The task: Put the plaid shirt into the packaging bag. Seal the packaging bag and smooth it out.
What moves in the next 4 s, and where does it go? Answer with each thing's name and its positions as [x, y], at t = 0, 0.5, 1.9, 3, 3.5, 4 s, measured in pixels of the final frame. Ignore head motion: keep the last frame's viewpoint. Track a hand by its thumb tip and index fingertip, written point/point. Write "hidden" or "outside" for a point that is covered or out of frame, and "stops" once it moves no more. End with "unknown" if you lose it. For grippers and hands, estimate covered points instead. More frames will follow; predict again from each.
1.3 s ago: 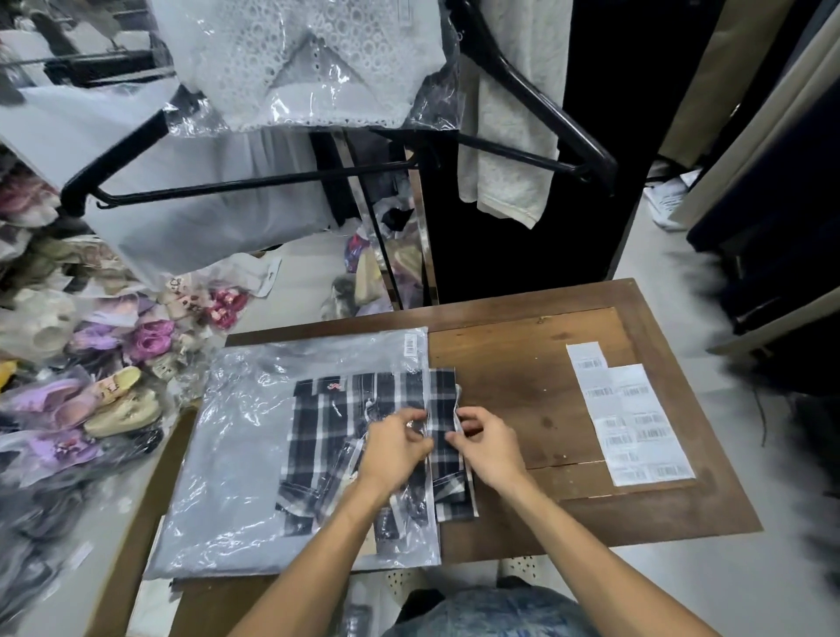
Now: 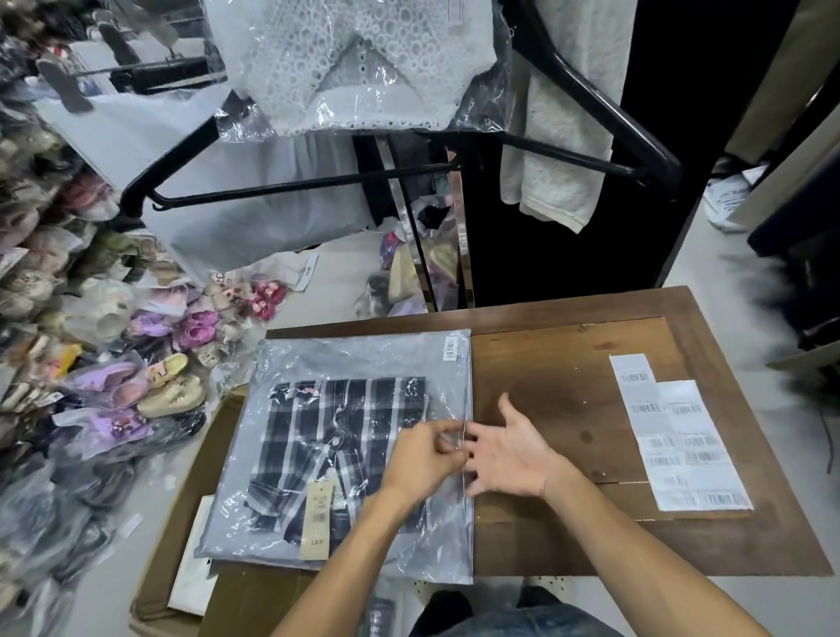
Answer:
folded plaid shirt: [339, 457] [339, 457] [339, 457] [333, 442] [328, 437] [328, 434]
left hand: [463, 453]/[464, 421] [461, 460]/[464, 420] [462, 353]/[471, 336] [449, 467]/[462, 415] [455, 494]/[462, 405] [458, 489]/[465, 404]
right hand: [501, 390]/[436, 423] [495, 384]/[439, 414] [467, 350]/[473, 371] [477, 434]/[478, 451] [464, 435]/[469, 454] [447, 479]/[474, 507]

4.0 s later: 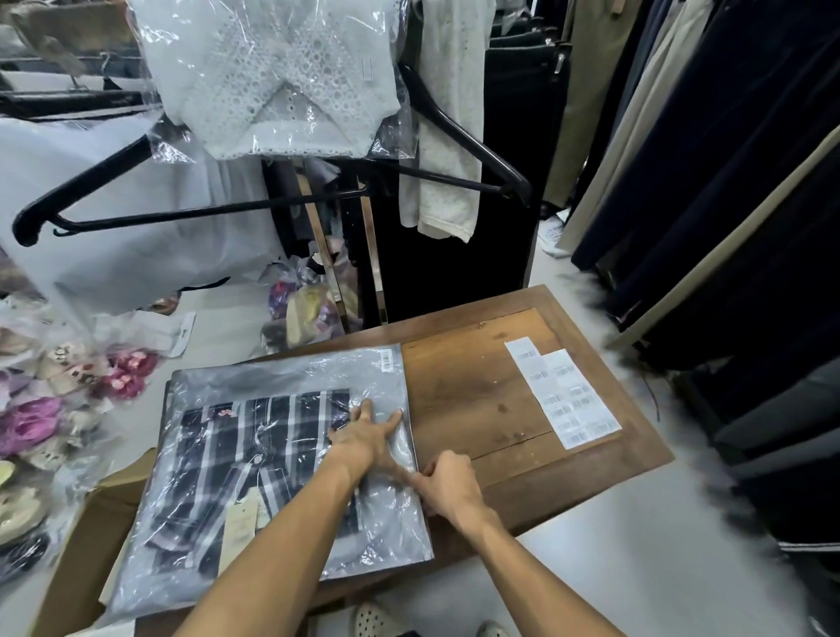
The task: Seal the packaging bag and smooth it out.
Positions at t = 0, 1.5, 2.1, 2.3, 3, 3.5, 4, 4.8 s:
folded plaid shirt: [260, 475] [280, 460] [282, 457] [295, 473] [380, 527] [411, 519] [419, 494] [409, 458]
clear plastic packaging bag: [276, 473] [295, 459] [303, 444] [319, 453] [361, 497] [388, 492] [408, 462] [403, 433]
left hand: [410, 481]/[399, 406] [408, 455]/[419, 446] [373, 412]/[377, 393] [370, 413]/[374, 389] [378, 444]/[363, 418] [387, 450]/[365, 425] [395, 506]/[364, 446] [386, 466]/[355, 414]
right hand: [398, 475]/[426, 494] [446, 511]/[465, 518] [371, 478]/[383, 458] [380, 463]/[397, 449] [392, 425]/[405, 395] [393, 424]/[395, 391] [443, 462]/[443, 429] [436, 436]/[439, 398]

